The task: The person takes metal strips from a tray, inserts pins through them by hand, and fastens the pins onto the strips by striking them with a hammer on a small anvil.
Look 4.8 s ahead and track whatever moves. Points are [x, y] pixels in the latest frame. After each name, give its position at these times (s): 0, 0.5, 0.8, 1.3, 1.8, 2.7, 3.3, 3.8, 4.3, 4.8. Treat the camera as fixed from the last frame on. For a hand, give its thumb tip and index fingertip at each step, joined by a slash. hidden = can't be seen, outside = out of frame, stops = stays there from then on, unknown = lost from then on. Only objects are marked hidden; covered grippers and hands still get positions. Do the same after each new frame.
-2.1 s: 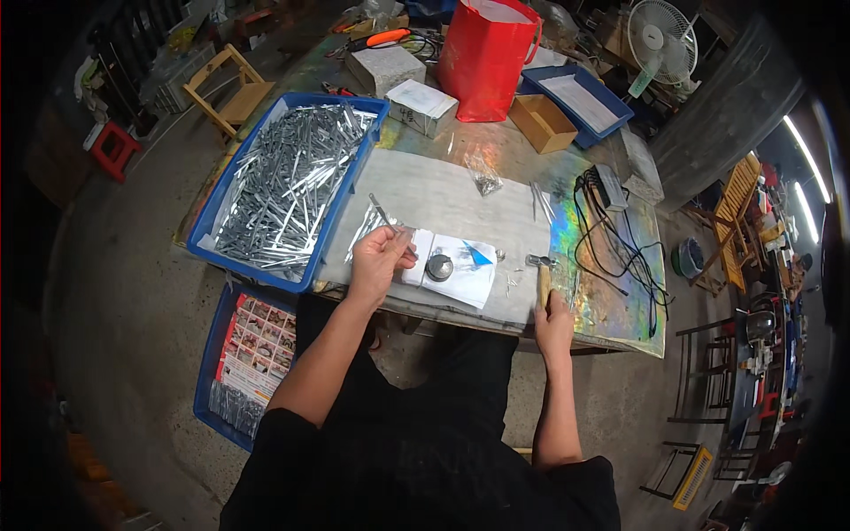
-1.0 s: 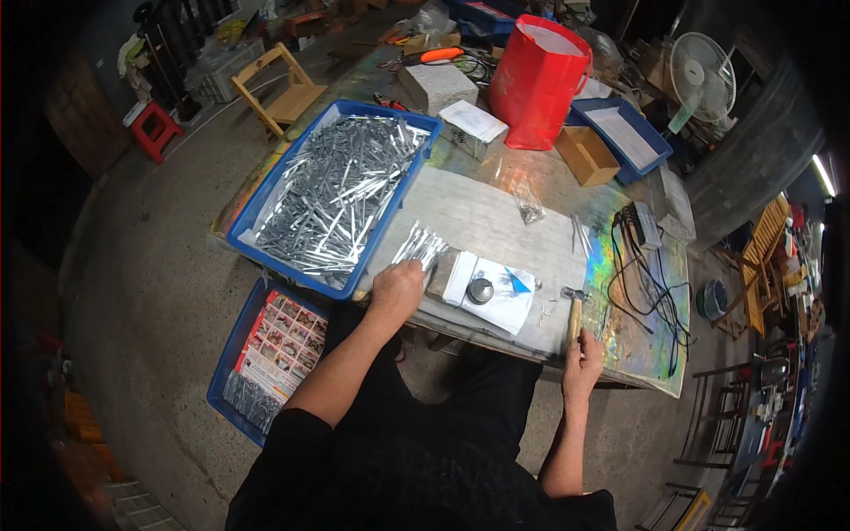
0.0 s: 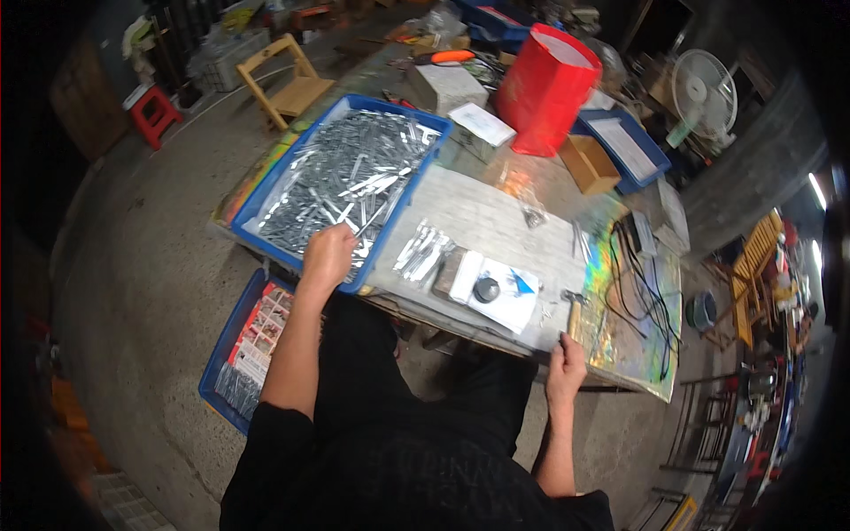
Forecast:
thin metal strip: [365, 226] [484, 357] [479, 352] [476, 349] [477, 347] [480, 332] [456, 316] stops
left hand: [355, 239]/[348, 241] [469, 368]/[469, 363] [470, 367]/[468, 364] [466, 366]/[465, 363] [470, 364]/[471, 362] [482, 354]/[481, 357] [468, 328]/[471, 325] stops
right hand: [559, 347]/[564, 335] [503, 348]/[497, 345] [539, 332]/[534, 328] [539, 301]/[543, 304] [559, 315]/[557, 317] [489, 352]/[490, 356] [484, 348]/[480, 358] [484, 346]/[479, 356] unknown

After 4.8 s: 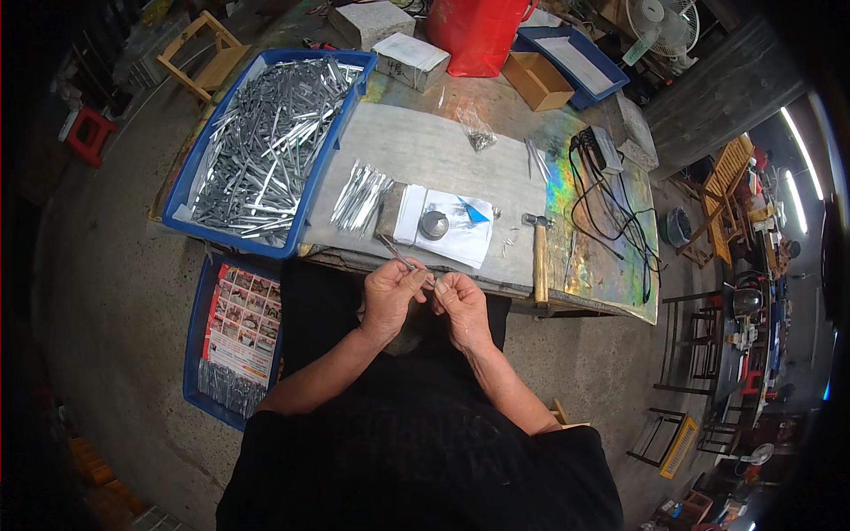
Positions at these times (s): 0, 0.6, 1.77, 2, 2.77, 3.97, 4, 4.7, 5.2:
ball-peen hammer with wooden handle: [541, 251] [541, 251] [559, 237] [549, 226] [523, 197] [552, 227] [557, 227] [546, 245] [543, 241]
thin metal strip: [405, 260] [414, 198] [443, 213] [446, 213] [452, 214] [453, 218] [452, 218] [407, 190] [365, 173]
left hand: [423, 271]/[424, 267] [430, 213]/[428, 220] [442, 221]/[440, 219] [444, 221]/[441, 219] [449, 225]/[445, 222] [453, 230]/[447, 227] [452, 229]/[446, 226] [428, 205]/[430, 209] [386, 193]/[387, 198]
right hand: [442, 280]/[440, 288] [496, 278]/[481, 286] [550, 261]/[554, 250] [536, 266]/[546, 230] [554, 250]/[556, 201] [568, 261]/[579, 218] [568, 262]/[577, 222] [540, 261]/[545, 246] [536, 270]/[549, 255]

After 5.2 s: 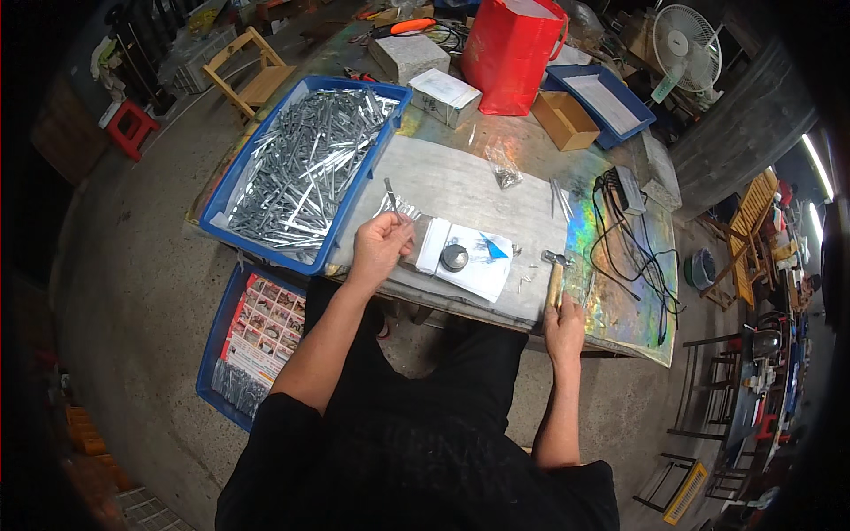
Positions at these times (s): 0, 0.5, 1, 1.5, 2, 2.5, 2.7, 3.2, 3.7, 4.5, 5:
thin metal strip: [394, 203] [387, 224] hidden hidden hidden hidden hidden hidden hidden hidden hidden
thin metal strip: hidden hidden hidden hidden [366, 235] [442, 287] [446, 291] [442, 293] [441, 295] [460, 301] [460, 303]
left hand: [413, 224]/[413, 228] [392, 241]/[384, 242] [354, 215]/[348, 215] [310, 228]/[312, 228] [362, 237]/[370, 237] [444, 294]/[449, 291] [457, 310]/[457, 315] [451, 306]/[454, 306] [451, 310]/[452, 312] [469, 322]/[469, 327] [463, 326]/[457, 333]
right hand: [552, 308]/[566, 293] [562, 312]/[569, 299] [563, 311]/[568, 301] [558, 309]/[561, 299] [521, 310]/[521, 300] [452, 320]/[443, 327] [464, 324]/[457, 329] [542, 266]/[542, 265] [545, 272]/[547, 271] [485, 310]/[481, 316] [471, 324]/[476, 327]

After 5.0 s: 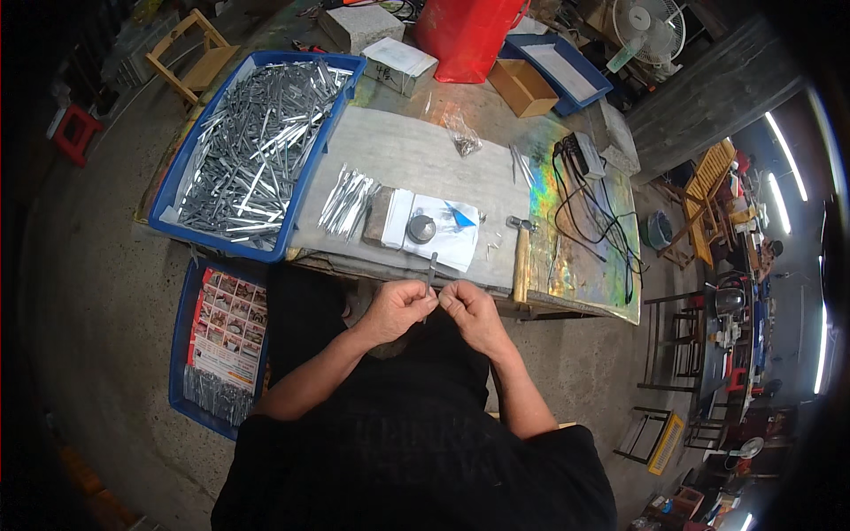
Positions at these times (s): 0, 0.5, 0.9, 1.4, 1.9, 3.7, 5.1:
ball-peen hammer with wooden handle: [522, 252] [522, 252] [522, 252] [522, 252] [522, 252] [517, 236] [518, 230]
thin metal strip: [430, 276] [398, 257] [398, 262] [400, 262] [393, 232] [438, 224] [446, 221]
left hand: [436, 299]/[430, 308] [416, 271]/[420, 270] [411, 268]/[416, 268] [416, 272]/[419, 272] [409, 241]/[410, 247] [436, 233]/[431, 230] [440, 226]/[434, 225]
right hand: [444, 296]/[448, 299] [439, 290]/[434, 301] [437, 289]/[431, 300] [437, 286]/[432, 296] [456, 273]/[451, 282] [529, 277]/[534, 230] [537, 272]/[534, 228]

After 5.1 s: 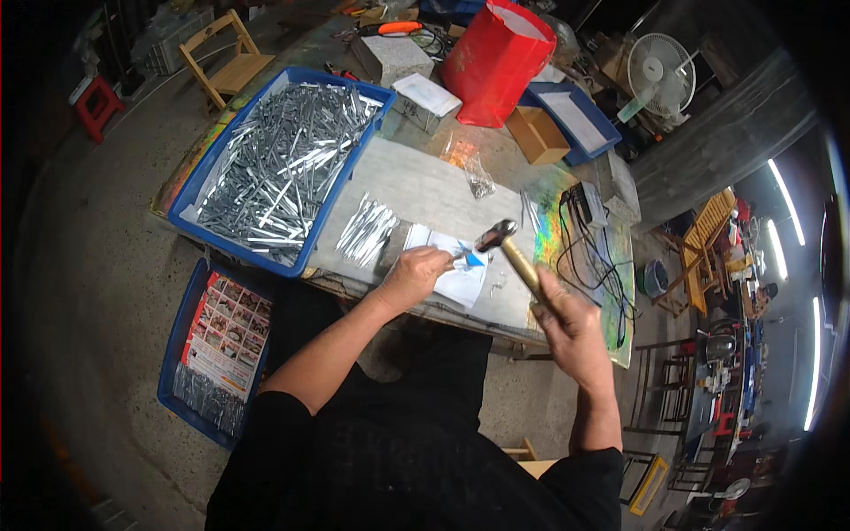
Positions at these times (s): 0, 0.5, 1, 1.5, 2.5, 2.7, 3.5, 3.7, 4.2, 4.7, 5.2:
ball-peen hammer with wooden handle: [525, 271] [542, 280] [532, 285] stops
thin metal strip: [456, 258] [435, 228] [390, 214] [361, 220] hidden hidden hidden hidden hidden hidden hidden
thin metal strip: hidden hidden hidden hidden hidden hidden [323, 218] [377, 264] [433, 301] [436, 311] [423, 303]
left hand: [450, 261]/[444, 260] [439, 246]/[439, 247] [407, 226]/[408, 232] [366, 241]/[358, 236] [292, 228]/[285, 222] [292, 224]/[289, 219] [322, 205]/[325, 204] [376, 252]/[379, 252] [417, 289]/[416, 266] [424, 314]/[429, 307] [427, 318]/[426, 318]
right hand: [538, 310]/[539, 270] [536, 298]/[542, 275] [529, 300]/[525, 295] [534, 305]/[541, 294] [532, 309]/[535, 297] [532, 309]/[535, 299] [520, 309]/[520, 297] [475, 313]/[473, 302] [450, 324]/[442, 335] [509, 283]/[507, 283] [502, 271]/[504, 270]

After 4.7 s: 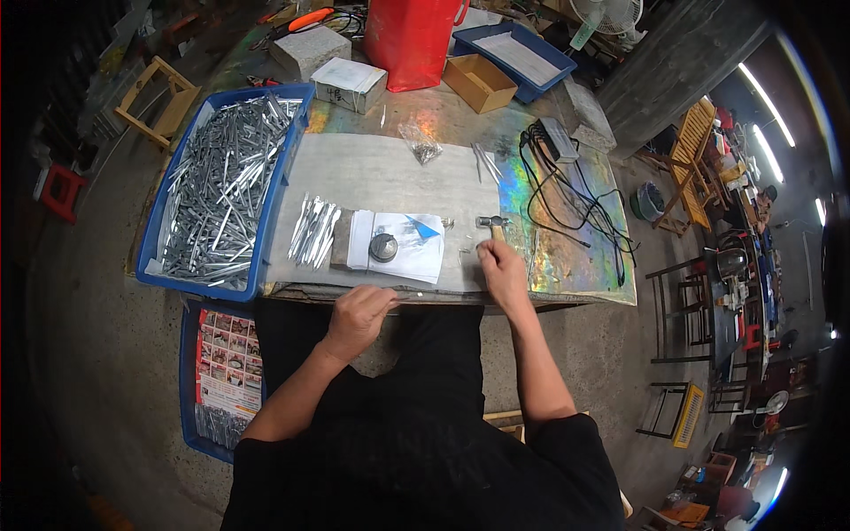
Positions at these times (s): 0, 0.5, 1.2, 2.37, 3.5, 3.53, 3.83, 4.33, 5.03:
thin metal strip: [402, 297] [389, 291] [404, 302] [366, 284] [368, 290] [368, 288] [361, 281] [357, 242] [367, 223]
left hand: [391, 303]/[394, 294] [396, 306]/[397, 305] [413, 314]/[416, 315] [374, 288]/[381, 286] [378, 292]/[384, 290] [377, 290]/[384, 289] [372, 284]/[379, 285] [366, 243]/[370, 255] [381, 231]/[384, 237]
right hand: [481, 248]/[479, 248] [475, 235]/[477, 233] [442, 279]/[445, 283] [409, 302]/[411, 315] [407, 302]/[409, 315] [406, 301]/[408, 313] [403, 297]/[405, 307] [429, 296]/[425, 308] [458, 300]/[452, 309]

